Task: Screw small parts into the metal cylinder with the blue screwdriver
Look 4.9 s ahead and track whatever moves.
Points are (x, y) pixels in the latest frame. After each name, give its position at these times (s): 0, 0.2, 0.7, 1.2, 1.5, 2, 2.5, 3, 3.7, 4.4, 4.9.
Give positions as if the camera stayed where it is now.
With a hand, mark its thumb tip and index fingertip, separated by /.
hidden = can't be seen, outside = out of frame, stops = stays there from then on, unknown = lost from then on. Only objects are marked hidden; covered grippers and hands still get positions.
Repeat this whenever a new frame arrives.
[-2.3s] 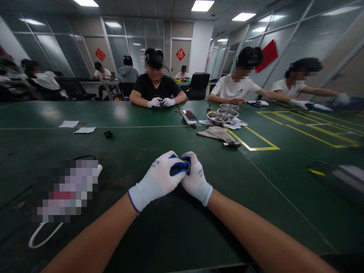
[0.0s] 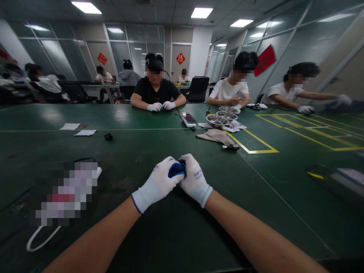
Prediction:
black cylinder with round metal rim: (183, 167) (183, 166) (186, 169) (187, 166) (188, 168) (187, 169) (186, 167) (183, 174) (180, 173) (193, 155) (185, 163)
left hand: (183, 174)/(182, 170) (180, 171)/(181, 169) (174, 163)/(175, 163) (173, 169)/(178, 157) (173, 170)/(178, 164) (172, 169)/(176, 166) (171, 167)/(173, 165) (179, 174)/(181, 177) (177, 172)/(179, 176) (173, 174)/(174, 172) (171, 165)/(175, 159)
right hand: (179, 171)/(178, 162) (179, 169)/(178, 163) (177, 166)/(174, 165) (177, 163)/(175, 168) (175, 166)/(176, 171) (174, 166)/(175, 170) (175, 169)/(176, 168) (172, 176)/(175, 176) (172, 174)/(171, 172) (186, 156)/(186, 154) (176, 163)/(178, 161)

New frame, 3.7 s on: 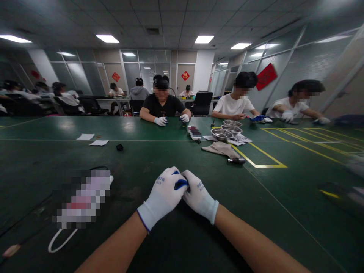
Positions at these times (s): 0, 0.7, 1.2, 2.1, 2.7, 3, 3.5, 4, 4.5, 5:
black cylinder with round metal rim: (187, 184) (199, 167) (192, 174) (188, 184) (185, 184) (184, 185) (185, 178) (198, 169) (194, 172) (189, 179)
left hand: (184, 183)/(186, 188) (180, 186)/(181, 184) (179, 175)/(182, 170) (186, 183)/(184, 184) (184, 185)/(182, 184) (182, 185)/(181, 183) (179, 176)/(177, 172) (178, 183)/(183, 175) (176, 177)/(180, 175) (183, 177)/(185, 172)
right hand: (179, 185)/(178, 184) (193, 168)/(193, 165) (183, 174)/(185, 173) (181, 187)/(180, 185) (181, 187)/(178, 183) (181, 188)/(177, 183) (182, 182)/(180, 178) (193, 170)/(192, 169) (188, 173)/(188, 171) (183, 178)/(184, 177)

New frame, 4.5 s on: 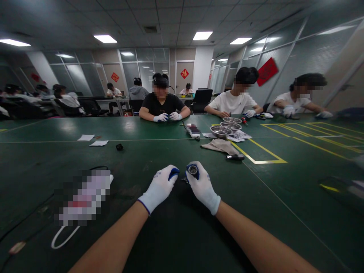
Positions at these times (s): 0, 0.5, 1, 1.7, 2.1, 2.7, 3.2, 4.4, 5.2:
black cylinder with round metal rim: (193, 170) (188, 176) (187, 178) (184, 180) (184, 180) (183, 178) (188, 174) (180, 176) (181, 175)
left hand: (176, 175)/(179, 172) (181, 174)/(183, 169) (184, 177)/(182, 180) (182, 178)/(180, 181) (181, 179)/(181, 180) (181, 179)/(182, 179) (183, 180)/(187, 176) (182, 177)/(182, 176) (179, 177)/(180, 176)
right hand: (187, 171)/(187, 169) (182, 176)/(183, 175) (181, 183)/(180, 175) (179, 184)/(177, 176) (180, 184)/(178, 176) (181, 183)/(178, 174) (184, 178)/(183, 170) (180, 181)/(177, 172) (182, 181)/(178, 170)

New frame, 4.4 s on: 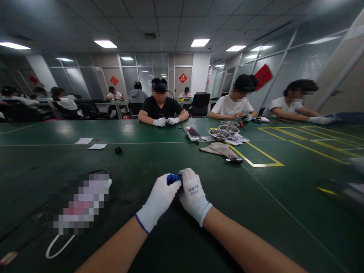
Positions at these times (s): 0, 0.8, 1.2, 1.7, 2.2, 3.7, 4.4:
black cylinder with round metal rim: (180, 180) (180, 178) (186, 176) (186, 181) (185, 181) (191, 178) (191, 178)
left hand: (181, 180)/(181, 180) (179, 180)/(179, 180) (174, 176)/(175, 176) (177, 179)/(177, 179) (174, 179)/(176, 178) (177, 179)/(182, 176) (177, 181)/(181, 177)
right hand: (180, 185)/(176, 175) (181, 185)/(177, 174) (183, 177)/(181, 172) (179, 181)/(180, 183) (178, 184)/(177, 183) (178, 177)/(182, 181) (179, 178)/(183, 181)

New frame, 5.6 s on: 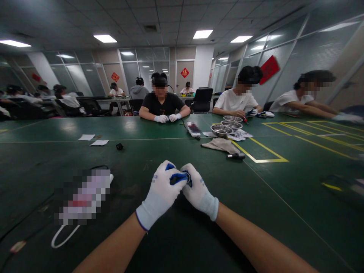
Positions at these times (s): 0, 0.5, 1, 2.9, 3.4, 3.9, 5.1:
black cylinder with round metal rim: (187, 177) (186, 178) (184, 178) (175, 166) (165, 166) (168, 170) (168, 177)
left hand: (184, 178)/(183, 179) (183, 177)/(182, 181) (182, 177)/(183, 181) (179, 171)/(176, 161) (165, 169)/(166, 158) (165, 174)/(170, 165) (170, 179)/(170, 175)
right hand: (180, 181)/(181, 179) (180, 182)/(179, 179) (179, 180)/(178, 178) (186, 180)/(191, 154) unknown

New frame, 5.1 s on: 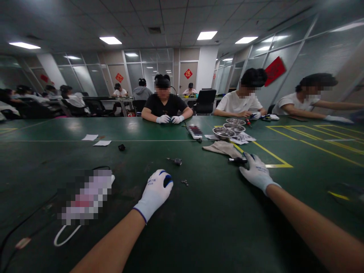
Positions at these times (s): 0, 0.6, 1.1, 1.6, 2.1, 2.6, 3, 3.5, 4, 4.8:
black cylinder with round metal rim: (168, 180) (169, 180) (171, 179) (181, 185) (176, 179) (176, 180) (178, 177) (174, 179) (176, 179) (175, 165)
black and silver metal cylinder: (238, 161) (238, 161) (226, 166) (208, 170) (182, 175) (184, 172) (189, 173) (194, 170) (185, 176) (200, 170)
left hand: (170, 181)/(170, 177) (171, 182)/(171, 178) (173, 182)/(173, 179) (186, 191)/(188, 177) (181, 182)/(183, 173) (182, 184)/(182, 173) (182, 182)/(183, 168) (175, 176)/(180, 171) (184, 185)/(183, 171) (173, 166)/(176, 159)
right hand: (240, 166)/(243, 154) (239, 164)/(234, 159) (230, 167)/(226, 167) (194, 190)/(184, 177) (182, 178)/(175, 162) (180, 173)/(181, 170) (184, 171)/(186, 169) (189, 167)/(191, 166) (180, 174)/(182, 173) (193, 166)/(195, 166)

